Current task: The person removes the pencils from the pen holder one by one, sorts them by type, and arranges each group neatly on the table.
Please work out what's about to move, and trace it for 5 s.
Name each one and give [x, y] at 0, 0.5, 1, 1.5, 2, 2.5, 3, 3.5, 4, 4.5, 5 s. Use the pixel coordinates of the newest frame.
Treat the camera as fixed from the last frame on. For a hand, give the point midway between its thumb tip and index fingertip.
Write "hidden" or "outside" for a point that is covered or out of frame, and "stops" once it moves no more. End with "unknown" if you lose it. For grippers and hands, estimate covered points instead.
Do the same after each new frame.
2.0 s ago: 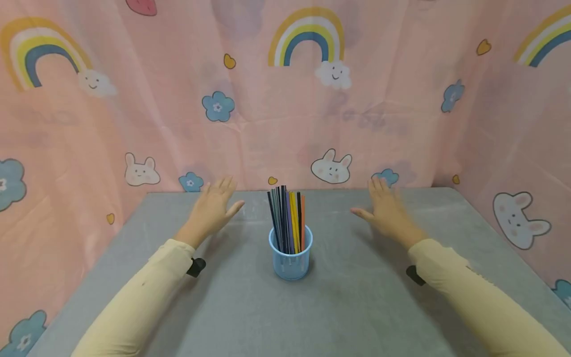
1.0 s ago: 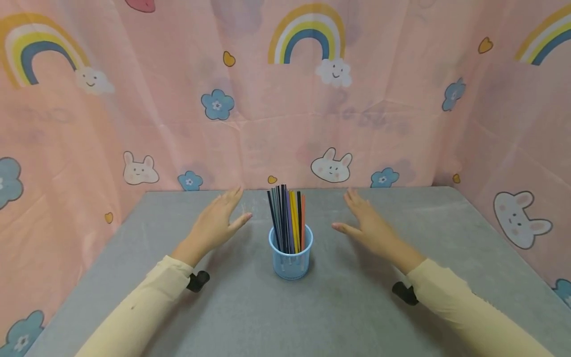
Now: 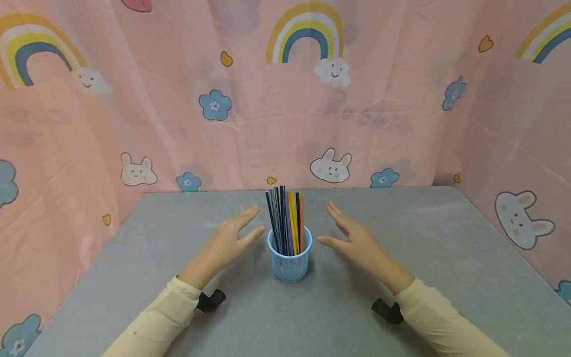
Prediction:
orange pencil with yellow eraser: [302, 231] [302, 231] [302, 231] [302, 231] [302, 230] [302, 230] [304, 229] [308, 221] [312, 214] [318, 204] [338, 205]
left hand: [270, 218] [277, 225] [279, 226] [280, 228] stops
right hand: [330, 221] [322, 225] [314, 223] [310, 217] [308, 215] [308, 212] [311, 209] [316, 201] [321, 192] [329, 183] [346, 181]

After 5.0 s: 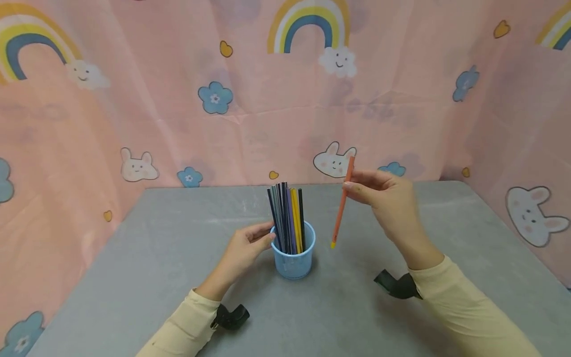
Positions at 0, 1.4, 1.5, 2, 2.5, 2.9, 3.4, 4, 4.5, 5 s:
orange pencil with yellow eraser: [343, 203] [328, 249] [328, 250] [327, 255] [325, 257] stops
right hand: [351, 178] [332, 221] [332, 223] [331, 229] [329, 233] [328, 235] [331, 215] [317, 203] [310, 205] [308, 206]

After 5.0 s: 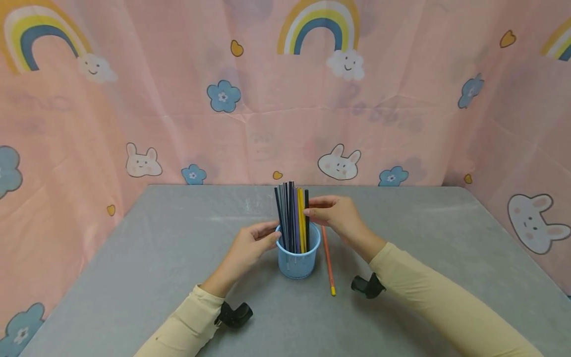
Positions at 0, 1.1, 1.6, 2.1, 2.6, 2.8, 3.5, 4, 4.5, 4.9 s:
black pencil with metal end: [308, 227] [313, 210] [317, 200] [330, 193] [341, 211] [341, 222] [342, 243] [341, 253] [339, 257] [340, 258]
right hand: [313, 206] [321, 186] [327, 174] [340, 165] [348, 182] [346, 192] [345, 212] [344, 224] [342, 230] [343, 232]

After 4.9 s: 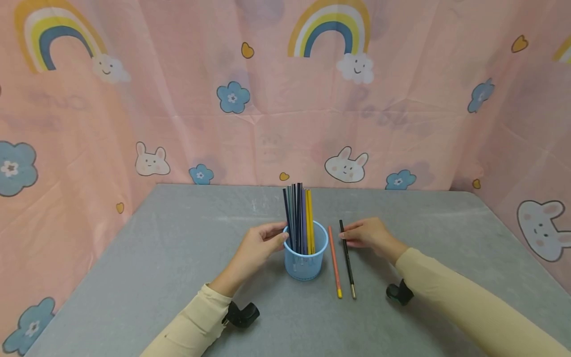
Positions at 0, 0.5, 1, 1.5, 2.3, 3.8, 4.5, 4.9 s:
yellow pencil with blue eraser: [312, 228] [312, 228] [312, 228] [312, 228] [312, 229] [329, 191] [358, 223] [364, 244]
right hand: [349, 234] [348, 237] [342, 213] [330, 205] [318, 205] [335, 166] [359, 195] [363, 215]

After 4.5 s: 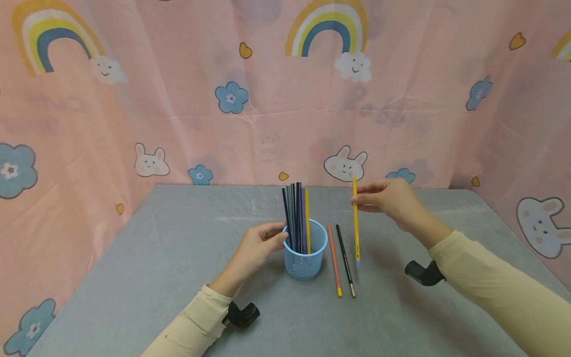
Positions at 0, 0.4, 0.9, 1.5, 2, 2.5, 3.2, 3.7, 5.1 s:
yellow pencil with blue eraser: [357, 222] [363, 243] [361, 252] [359, 257] stops
right hand: [357, 194] [363, 214] [361, 226] [359, 234] [356, 236] [358, 227] [330, 206] [320, 205] [317, 198]

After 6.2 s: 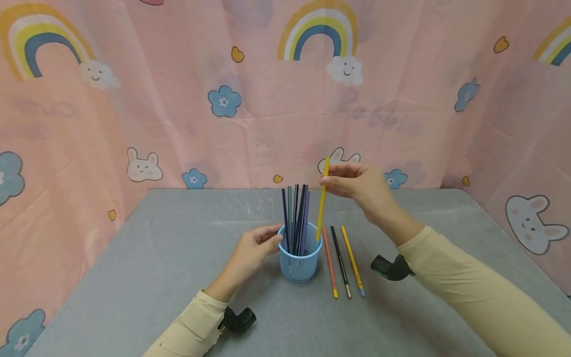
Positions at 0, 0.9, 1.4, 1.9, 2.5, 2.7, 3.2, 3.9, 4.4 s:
yellow pencil with blue eraser: [322, 202] [358, 217] [365, 238] [366, 252] [364, 257] stops
right hand: [329, 176] [361, 188] [365, 208] [364, 223] [362, 233] [362, 236] [358, 224] [324, 208] [316, 207]

